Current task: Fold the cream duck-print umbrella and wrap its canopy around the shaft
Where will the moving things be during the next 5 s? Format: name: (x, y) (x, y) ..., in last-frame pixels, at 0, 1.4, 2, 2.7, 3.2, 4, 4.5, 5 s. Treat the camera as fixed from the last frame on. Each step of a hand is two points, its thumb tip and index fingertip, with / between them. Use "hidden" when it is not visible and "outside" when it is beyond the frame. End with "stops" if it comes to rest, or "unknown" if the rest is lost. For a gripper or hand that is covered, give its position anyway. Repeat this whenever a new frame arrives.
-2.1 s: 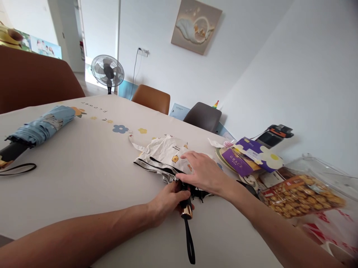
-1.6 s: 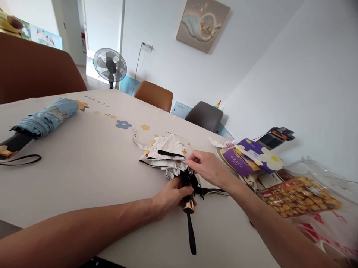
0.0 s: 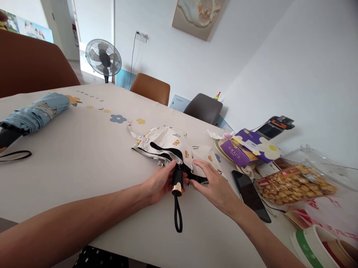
cream duck-print umbrella: (176, 151) (176, 142) (172, 145) (171, 142) (171, 147) stops
left hand: (177, 160)/(183, 170) (172, 158)/(172, 164) (171, 157)/(172, 163) (171, 154)/(176, 162) (171, 155)/(173, 163) (173, 155)/(177, 165) (173, 156)/(177, 164) (172, 156)/(173, 165)
right hand: (195, 178)/(190, 163) (178, 157)/(171, 151) (206, 152)/(207, 145) (182, 159)/(166, 153) (198, 169)/(196, 168) (180, 162)/(176, 162) (181, 168)/(174, 163) (182, 170)/(176, 177)

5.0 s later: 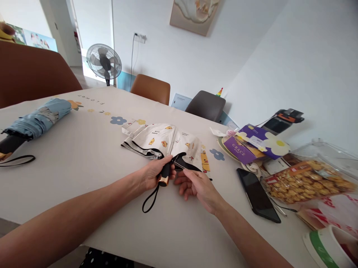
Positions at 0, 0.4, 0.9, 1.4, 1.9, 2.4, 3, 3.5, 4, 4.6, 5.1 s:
cream duck-print umbrella: (171, 146) (170, 146) (171, 146) (169, 147) (170, 149) (178, 151) (168, 152) (175, 153) (177, 154) (171, 151) (170, 151)
left hand: (172, 156)/(173, 165) (173, 155)/(172, 165) (175, 158)/(178, 169) (172, 163)/(169, 167) (173, 167)/(170, 169) (178, 172)/(175, 174) (182, 167)/(177, 176) (177, 165)/(174, 171) stops
right hand: (183, 169)/(177, 177) (178, 160)/(173, 169) (173, 160)/(178, 171) (177, 173)/(171, 172) (194, 159)/(201, 167) (213, 131)/(213, 139) (165, 128)/(162, 131) (209, 144)/(209, 145) (215, 153)/(218, 158) (181, 119)/(180, 120) (173, 127)/(170, 128)

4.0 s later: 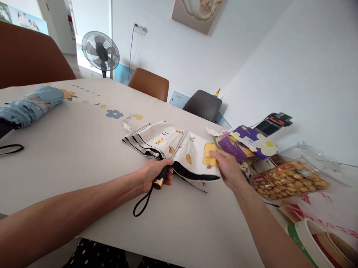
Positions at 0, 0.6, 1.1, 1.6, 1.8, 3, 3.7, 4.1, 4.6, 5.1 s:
cream duck-print umbrella: (173, 150) (168, 147) (167, 147) (168, 143) (168, 142) (171, 141) (175, 145) (183, 147) (176, 147) (179, 139)
right hand: (210, 150)/(213, 155) (179, 115)/(178, 116) (171, 123)/(168, 123) (191, 160)/(187, 162) (181, 177)/(177, 180) (178, 144)/(174, 158) (174, 150)/(174, 163) (182, 151)/(177, 150) (173, 153)/(170, 153) (181, 152)/(184, 154)

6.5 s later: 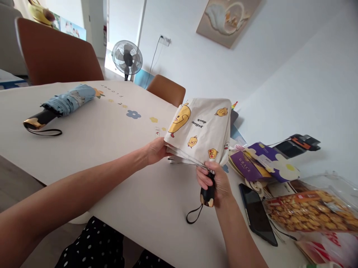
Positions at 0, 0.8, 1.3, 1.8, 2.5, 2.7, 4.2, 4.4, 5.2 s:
cream duck-print umbrella: (204, 138) (189, 142) (210, 146) (190, 153) (186, 148) (186, 145) (189, 147) (192, 151) (201, 156)
left hand: (175, 144)/(179, 139) (169, 135)/(177, 134) unknown
right hand: (203, 162)/(206, 169) (191, 165)/(189, 174) (196, 168)/(199, 171) (187, 161)/(185, 165) (188, 159)/(185, 172) (188, 157)/(185, 167) (199, 164)/(189, 177) (198, 158)/(187, 167) (195, 164)/(192, 169)

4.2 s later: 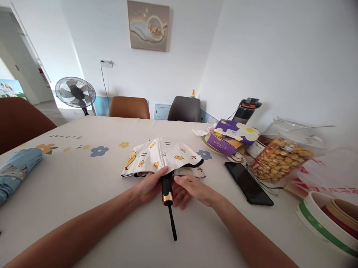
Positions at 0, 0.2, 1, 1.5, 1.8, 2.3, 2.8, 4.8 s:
cream duck-print umbrella: (162, 161) (166, 163) (177, 162) (191, 148) (182, 156) (183, 156) (181, 157) (179, 159)
left hand: (170, 167)/(172, 168) (174, 168)/(173, 182) (136, 176)/(136, 179) (155, 160)/(149, 156) (157, 157)/(157, 156) (154, 160)/(152, 160) (152, 164)/(151, 166) (150, 142)/(156, 143)
right hand: (175, 174)/(173, 191) (174, 168)/(167, 182) (175, 174)/(175, 180) (185, 175)/(186, 182) (181, 178)/(186, 185) (179, 177)/(184, 181) (179, 179)/(184, 182) (178, 179)/(179, 181)

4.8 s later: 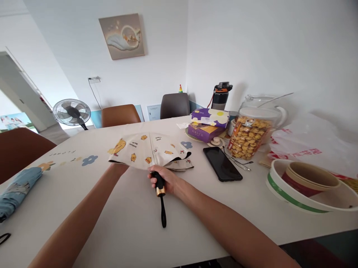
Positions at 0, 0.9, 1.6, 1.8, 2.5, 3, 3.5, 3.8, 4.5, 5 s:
cream duck-print umbrella: (152, 153) (155, 154) (152, 154) (150, 156) (148, 155) (149, 150) (153, 158) stops
left hand: (124, 143)/(133, 143) (128, 157)/(127, 154) unknown
right hand: (149, 169)/(151, 171) (151, 161)/(155, 167) (146, 171)/(149, 174) (144, 173)/(146, 177) (144, 178)/(152, 180) (146, 180)/(153, 183) (144, 176)/(148, 177) stops

